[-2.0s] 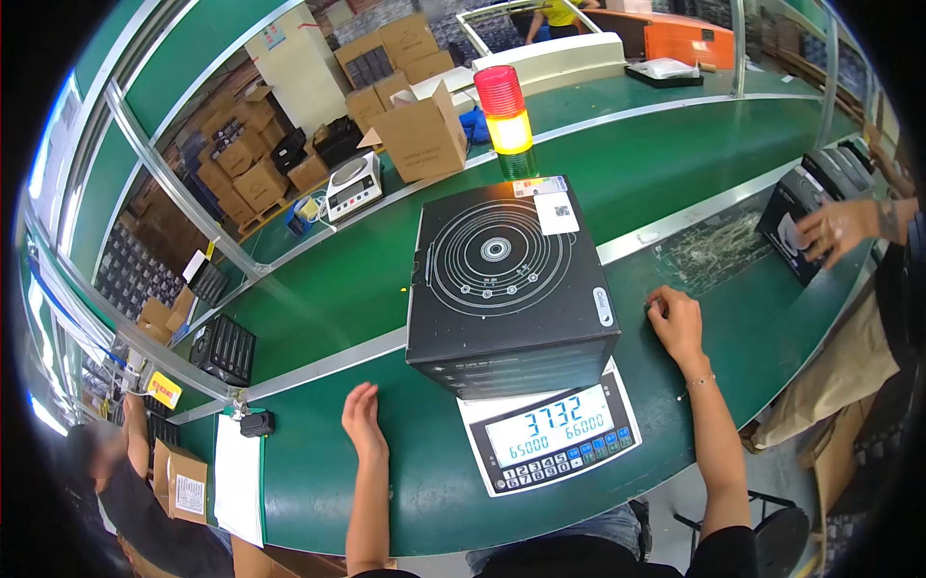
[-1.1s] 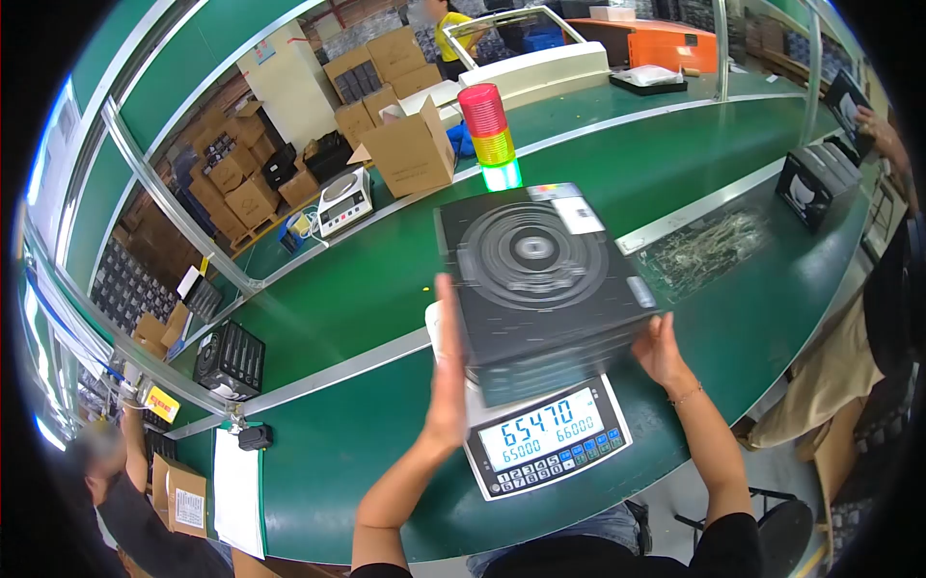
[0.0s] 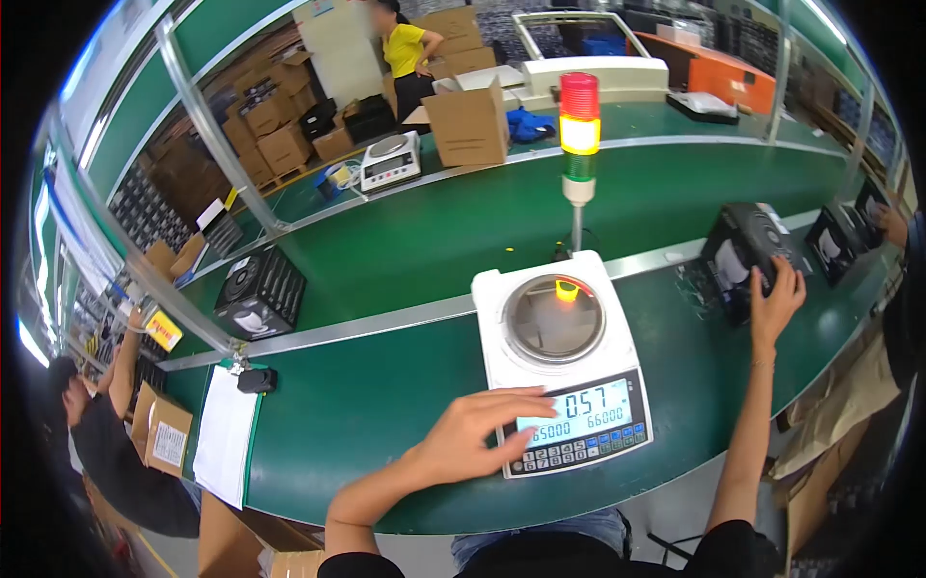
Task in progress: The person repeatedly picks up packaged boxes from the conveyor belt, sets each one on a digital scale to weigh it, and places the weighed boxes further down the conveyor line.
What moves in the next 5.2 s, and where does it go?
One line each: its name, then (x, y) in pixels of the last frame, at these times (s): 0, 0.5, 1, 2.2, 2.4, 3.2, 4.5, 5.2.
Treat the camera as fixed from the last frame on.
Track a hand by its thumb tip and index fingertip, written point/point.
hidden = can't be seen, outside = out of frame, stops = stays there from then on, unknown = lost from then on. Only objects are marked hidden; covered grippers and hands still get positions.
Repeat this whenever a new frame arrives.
black product box: (752, 260) (811, 270) stops
black product box: (260, 293) (260, 293) (260, 293) (300, 280) (303, 277) (490, 281) (592, 264) (667, 265)
left hand: (530, 429)/(548, 415) (402, 378)/(412, 372) (417, 393)/(423, 385) (310, 260)/(299, 309) (314, 271)/(297, 305) (399, 326)/(445, 316) (384, 343)/(391, 328) (601, 249)/(589, 231)
right hand: (762, 274)/(778, 259) (677, 298)/(676, 297) (658, 316)/(657, 314) (658, 314)/(658, 312) (657, 315)/(659, 313) (658, 315)/(659, 312) (670, 314)/(674, 299) (756, 332)/(749, 291)

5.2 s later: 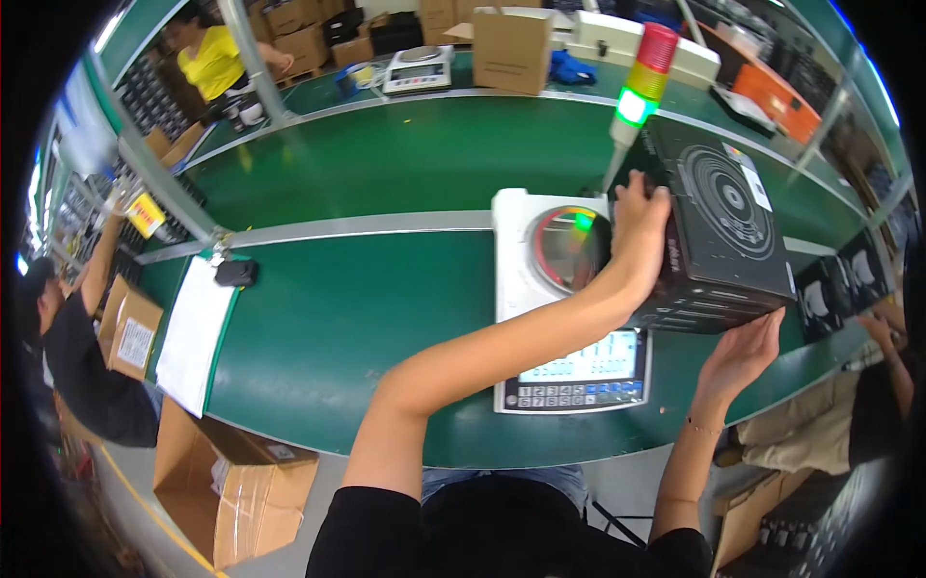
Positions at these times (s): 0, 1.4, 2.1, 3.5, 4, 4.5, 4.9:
black product box: (705, 231) (789, 275) (818, 295) stops
left hand: (658, 191)/(639, 174) (445, 170)/(448, 156) (379, 175)/(392, 162) (449, 178)/(462, 169) (493, 176)/(497, 174) (354, 272)/(356, 269) (319, 266)/(330, 261)
right hand: (776, 321)/(774, 282) (768, 305)/(789, 314) (705, 299)/(700, 289) (506, 381)/(457, 345) (675, 285)/(664, 277) (713, 277)/(708, 272) (707, 284)/(702, 279)

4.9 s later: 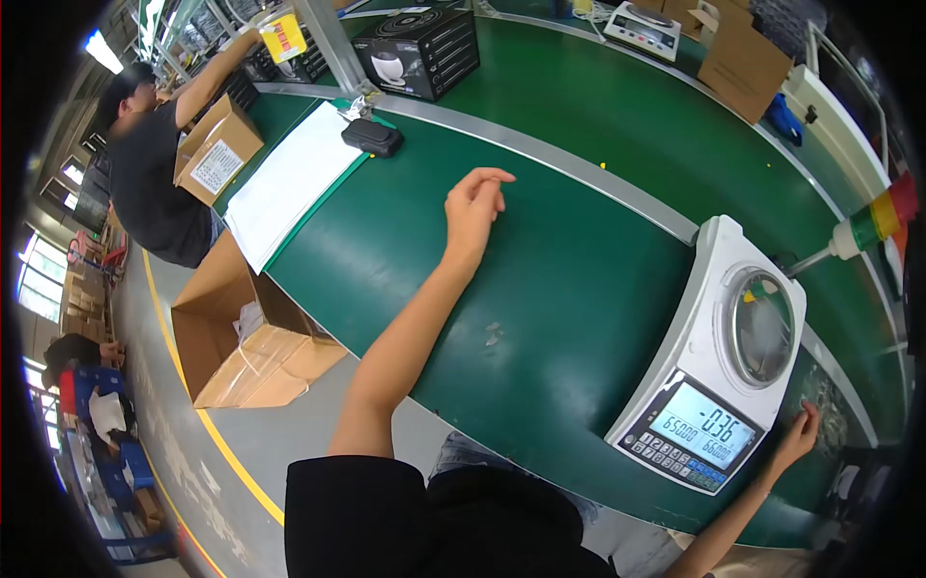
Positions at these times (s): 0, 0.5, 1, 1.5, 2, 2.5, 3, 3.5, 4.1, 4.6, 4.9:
black product box: (417, 53) (417, 53) (417, 53) (476, 45) (500, 48) (823, 278) (793, 299) (753, 280) (753, 280) (848, 388) (841, 441)
left hand: (493, 179)/(507, 179) (447, 169)/(454, 159) (464, 133)/(462, 136) (483, 31)/(426, 68) (460, 57)/(471, 72) (800, 245)/(787, 283) (841, 324)/(789, 290) (570, 257)/(578, 251) (621, 260)/(630, 231) (836, 451)/(852, 373) (850, 425)/(850, 405)
right hand: (805, 413)/(803, 405) (790, 405)/(787, 399) (791, 402)/(788, 398) (793, 402)/(790, 400) (794, 403)/(791, 401) (791, 406)/(791, 400) (790, 407)/(790, 401) (787, 408)/(790, 401) (790, 405)/(797, 389) (817, 468)/(822, 447) (832, 471)/(821, 499)

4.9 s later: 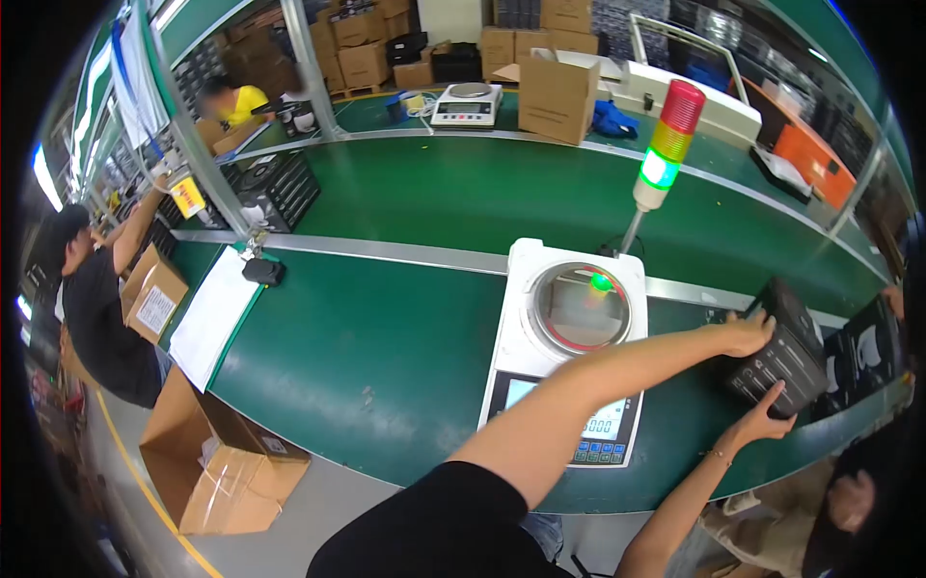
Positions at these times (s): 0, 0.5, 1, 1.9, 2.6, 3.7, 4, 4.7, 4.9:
black product box: (776, 351) (781, 347) (832, 376) stops
black product box: (278, 189) (278, 189) (287, 191) (309, 180) (580, 246) (598, 265) (598, 265) (701, 310) (740, 361)
left hand: (770, 333)/(765, 317) (627, 339)/(643, 347) (283, 181)/(272, 207) (288, 203)/(296, 200) (515, 232)/(550, 249) (416, 305)/(437, 293) (419, 308)/(440, 295) (644, 362)/(655, 305) (709, 367)/(709, 339)
right hand: (780, 381)/(792, 409) (776, 386)/(787, 402) (679, 357)/(678, 357) (682, 359)/(683, 359) (682, 361)/(681, 359) (673, 366)/(673, 362) (674, 366)/(674, 363) (686, 390)/(741, 381) (710, 408)/(772, 417)

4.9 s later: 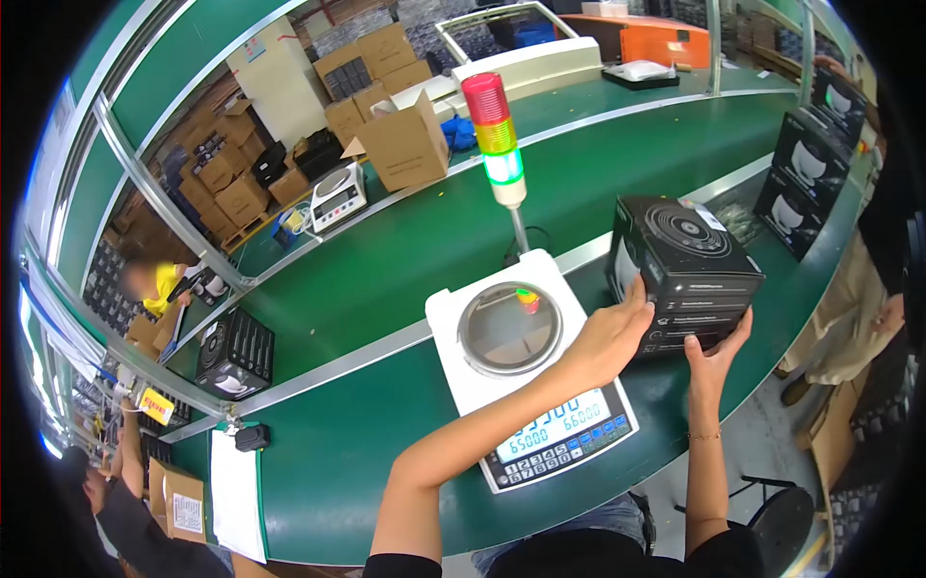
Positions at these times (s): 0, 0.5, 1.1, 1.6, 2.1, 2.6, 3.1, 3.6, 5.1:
black product box: (683, 275) (730, 231) (789, 215) stops
black product box: (234, 354) (234, 354) (234, 354) (253, 343) (267, 329) (414, 302) (492, 290) (489, 286) (743, 278)
left hand: (646, 307)/(637, 279) (689, 405)/(704, 373) (374, 396)/(392, 389) (250, 324)/(253, 342) (255, 351)/(261, 344) (312, 365)/(355, 339) (402, 339)/(423, 308) (390, 406)/(401, 402) (738, 326)/(720, 300)
right hand: (677, 335)/(747, 299) (719, 280)/(772, 272) (641, 322)/(635, 312) (629, 329)/(625, 327) (630, 330)/(626, 329) (632, 332)/(628, 329) (631, 336)/(627, 330) (631, 340)/(628, 330) (690, 347)/(782, 323)

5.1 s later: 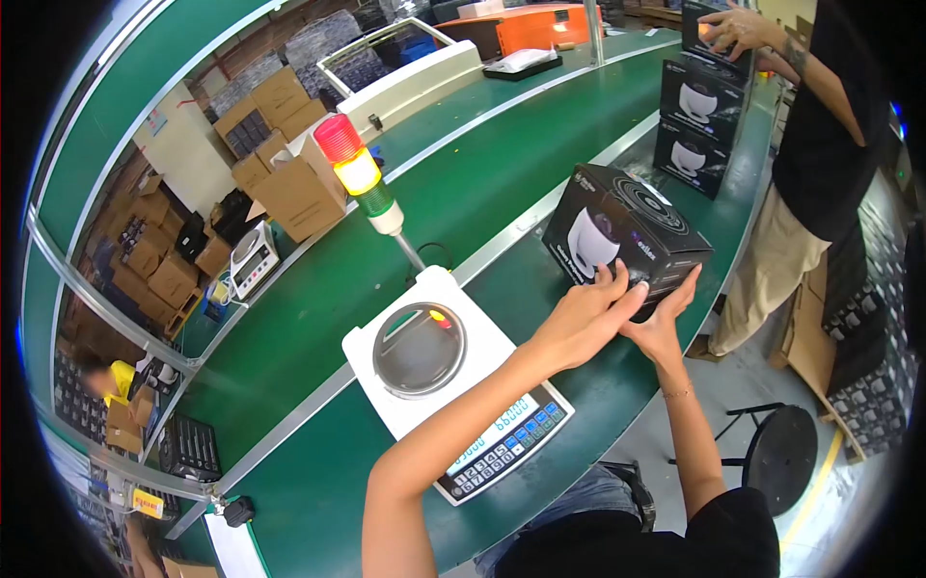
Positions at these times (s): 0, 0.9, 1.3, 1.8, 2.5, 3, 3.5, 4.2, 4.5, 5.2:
black product box: (625, 238) (555, 242) (555, 242) (555, 242) (555, 242) (555, 242) (555, 242) (555, 242) (555, 242) hidden
black product box: (188, 449) (188, 449) (188, 449) (188, 449) (202, 432) (202, 438) (235, 393) (379, 331) stops
left hand: (636, 287)/(618, 265) (220, 426)/(204, 436) (257, 452)/(257, 443) (252, 455)/(249, 451) (197, 417)/(216, 455) (211, 455)/(214, 448) (230, 483)/(243, 436) (310, 418)/(335, 373) (249, 429)/(252, 392) (275, 444)/(276, 390)
right hand: (606, 317)/(699, 266) (621, 367)/(625, 341) (586, 427)/(581, 420) (572, 441)/(576, 425) (579, 434)/(576, 424) (585, 434)/(583, 424) (505, 439)/(492, 372) (449, 392)/(476, 300) (520, 396)/(528, 337) (530, 383)/(529, 326)

